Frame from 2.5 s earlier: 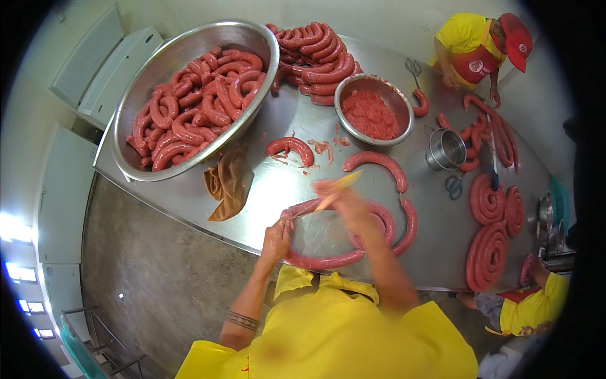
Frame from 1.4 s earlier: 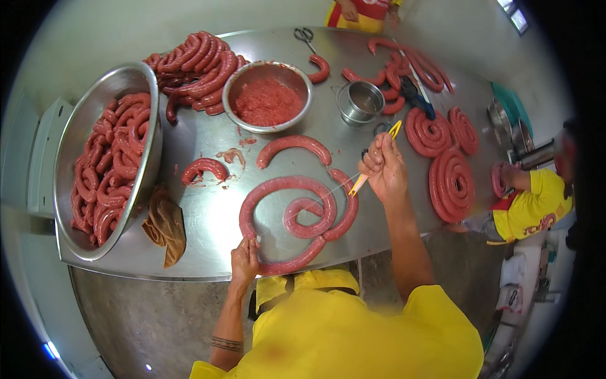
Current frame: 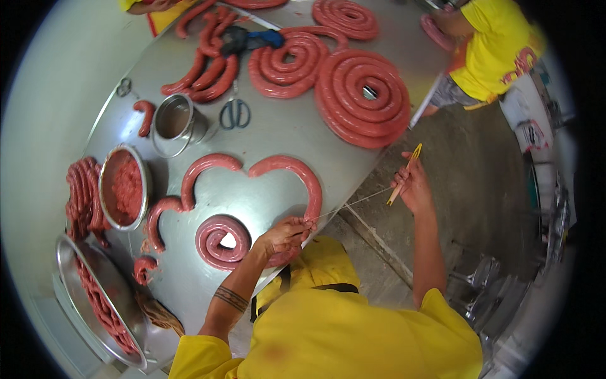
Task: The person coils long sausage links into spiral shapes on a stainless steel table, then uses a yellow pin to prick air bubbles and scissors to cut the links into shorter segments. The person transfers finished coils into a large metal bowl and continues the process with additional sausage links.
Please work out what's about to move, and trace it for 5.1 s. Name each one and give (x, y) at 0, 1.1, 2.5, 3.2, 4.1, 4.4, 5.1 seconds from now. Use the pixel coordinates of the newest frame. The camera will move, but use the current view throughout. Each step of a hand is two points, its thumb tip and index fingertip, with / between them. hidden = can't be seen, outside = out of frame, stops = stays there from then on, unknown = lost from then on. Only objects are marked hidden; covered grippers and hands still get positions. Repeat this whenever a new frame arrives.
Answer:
yellow twine needle: (404, 175) (331, 174) (326, 171) (278, 192) (259, 203) (289, 205) (302, 172)
long sausage tied into links: (248, 194) (232, 193) (235, 202) (230, 205) (225, 210) (221, 213) (230, 218)
left hand: (306, 223)/(310, 231) (302, 199)/(303, 201) (296, 205)/(302, 207) (283, 206)/(285, 204) (280, 210)/(288, 212) (290, 226)/(291, 228) (218, 252)/(209, 252)
right hand: (414, 159)/(404, 156) (318, 175)/(316, 170) (323, 169)/(318, 163) (283, 194)/(279, 192) (268, 199)/(264, 193) (310, 131)/(306, 141) (293, 189)/(300, 171)

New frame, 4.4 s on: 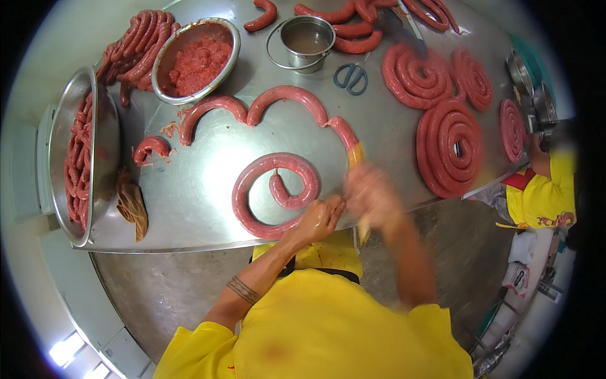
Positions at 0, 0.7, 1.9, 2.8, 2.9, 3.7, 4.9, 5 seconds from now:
yellow twine needle: (360, 189) (369, 168) (198, 154) (275, 242) (275, 241) hidden (183, 187) (183, 180)
long sausage tied into links: (284, 152) (278, 160) (251, 172) (271, 166) (273, 167) (261, 167) (252, 170) (250, 169)
left hand: (341, 207)/(338, 209) (242, 183)/(232, 177) (196, 206)/(215, 219) (220, 205)/(227, 211) (222, 212)/(226, 219) (207, 207)/(211, 213) (194, 206)/(213, 207) (199, 207)/(217, 210)
right hand: (422, 147)/(415, 151) (351, 176)/(367, 166) (191, 144)/(188, 140) (278, 247)/(278, 241) (273, 248)/(273, 242) (271, 229)/(265, 221) (177, 186)/(178, 180) (175, 178)/(177, 170)

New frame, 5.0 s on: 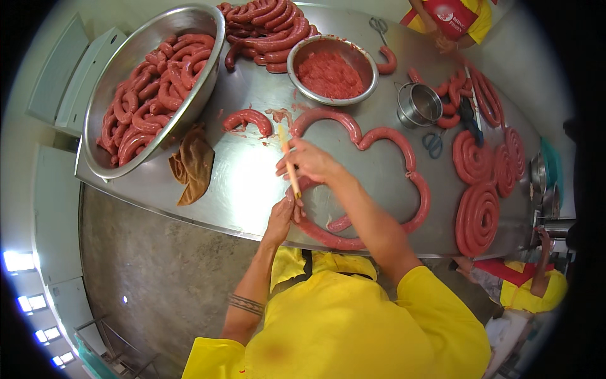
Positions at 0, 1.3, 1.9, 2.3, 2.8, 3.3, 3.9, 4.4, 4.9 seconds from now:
yellow twine needle: (289, 163) (402, 128) (331, 190) (300, 163) (402, 207) (278, 175) (281, 182) (394, 136) (287, 170)
long sausage tied into links: (355, 180) (344, 184) (338, 181) (344, 175) (346, 183) (345, 175) (340, 176) (325, 178) (331, 184)
left hand: (289, 194)/(302, 204) (282, 195)/(282, 200) (271, 198)/(273, 198) (269, 195)/(274, 204) (275, 189)/(280, 196) (274, 200)/(277, 201) (263, 202)/(265, 196) (280, 203)/(281, 204) (276, 201)/(284, 209)
right hand: (285, 157)/(283, 151) (411, 116)/(399, 117) (330, 198)/(329, 188) (290, 165)/(284, 157) (398, 199)/(395, 200) (280, 181)/(279, 178) (282, 186)/(275, 176) (427, 111)/(421, 122) (269, 173)/(276, 178)

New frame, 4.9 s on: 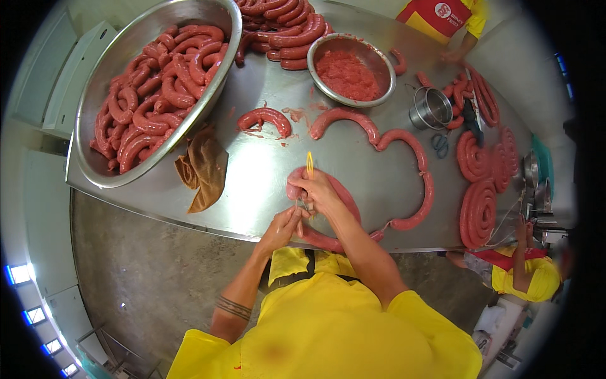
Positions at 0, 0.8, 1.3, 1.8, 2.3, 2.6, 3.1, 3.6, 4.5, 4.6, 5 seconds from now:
yellow twine needle: (310, 175) (376, 252) (417, 238) (431, 192) (451, 192) (397, 252) (374, 192) (460, 198) (445, 188) (459, 196) (416, 240)
long sausage tied into links: (355, 189) (367, 162) (385, 177) (351, 156) (369, 173) (357, 167) (353, 164) (358, 170) (355, 171) (357, 169) (355, 163)
left hand: (301, 209)/(307, 216) (400, 220)/(396, 200) (416, 156)/(414, 152) (348, 227)/(344, 217) (384, 217)/(386, 225) (361, 217)/(364, 222) (355, 207)/(358, 214) (377, 217)/(376, 219) (382, 222)/(379, 229) (379, 217)/(377, 224) (363, 214)/(364, 213)
right hand: (291, 180)/(297, 184) (379, 255)/(370, 262) (418, 233)/(410, 236) (434, 182)/(426, 184) (458, 180)/(451, 179) (397, 240)/(392, 238) (373, 204)/(365, 201) (471, 190)/(465, 192) (455, 175)/(449, 180) (463, 189)/(456, 191) (412, 232)/(411, 231)

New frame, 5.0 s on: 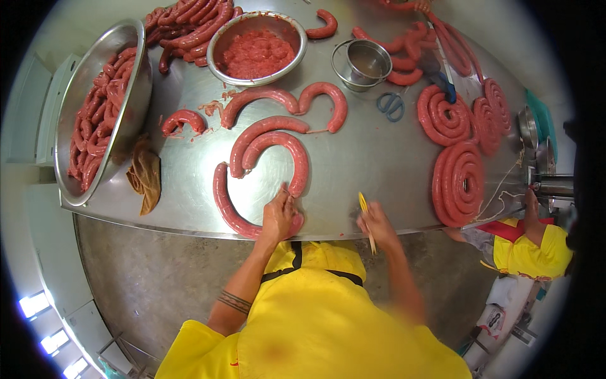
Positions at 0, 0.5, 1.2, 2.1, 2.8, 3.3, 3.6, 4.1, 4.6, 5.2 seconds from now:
yellow twine needle: (367, 223) (415, 164) (300, 195) (484, 281) (320, 184) (349, 125) (341, 130) (364, 121) (312, 137) (286, 206)
long sausage tied into links: (276, 144) (277, 146) (280, 149) (278, 156) (276, 163) (297, 127) (290, 132) (293, 139) (297, 130) (293, 137)
left hand: (292, 199)/(296, 198) (305, 201)/(302, 201) (290, 198)/(294, 200) (291, 223)/(289, 221) (279, 180)/(278, 167) (287, 139)/(281, 130) (264, 226)/(262, 213) (248, 171)/(229, 152) (229, 183)/(219, 168) (239, 206)/(236, 204)
right hand: (361, 213)/(361, 213) (406, 166)/(402, 161) (308, 205)/(304, 202) (485, 257)/(479, 256) (307, 198)/(324, 186) (336, 130)/(354, 127) (322, 134)/(345, 129) (352, 126)/(368, 123) (297, 136)/(302, 124) (276, 202)/(279, 207)

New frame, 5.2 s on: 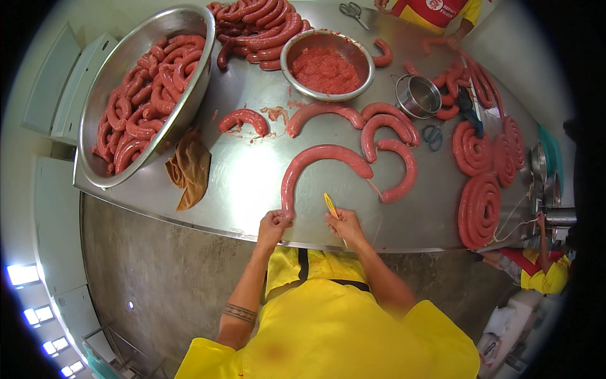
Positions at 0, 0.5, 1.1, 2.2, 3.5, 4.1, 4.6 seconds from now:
yellow twine needle: (335, 218) (303, 163) (329, 179) (322, 191) (312, 194) (307, 220) (302, 249)
long sausage tied into links: (348, 154) (350, 159) (353, 146) (351, 148) (357, 153) (358, 166) (356, 167)
left hand: (289, 214)/(282, 212) (305, 208)/(307, 219) (246, 188)/(261, 194) (308, 192)/(290, 178) (306, 151)/(312, 174) (295, 184)/(305, 192) (284, 212)/(282, 208)
right hand: (327, 214)/(328, 219) (291, 179)/(309, 166) (317, 172)/(323, 173) (316, 189)/(318, 184) (313, 205)/(315, 202) (309, 228)/(315, 230) (307, 261)/(301, 254)

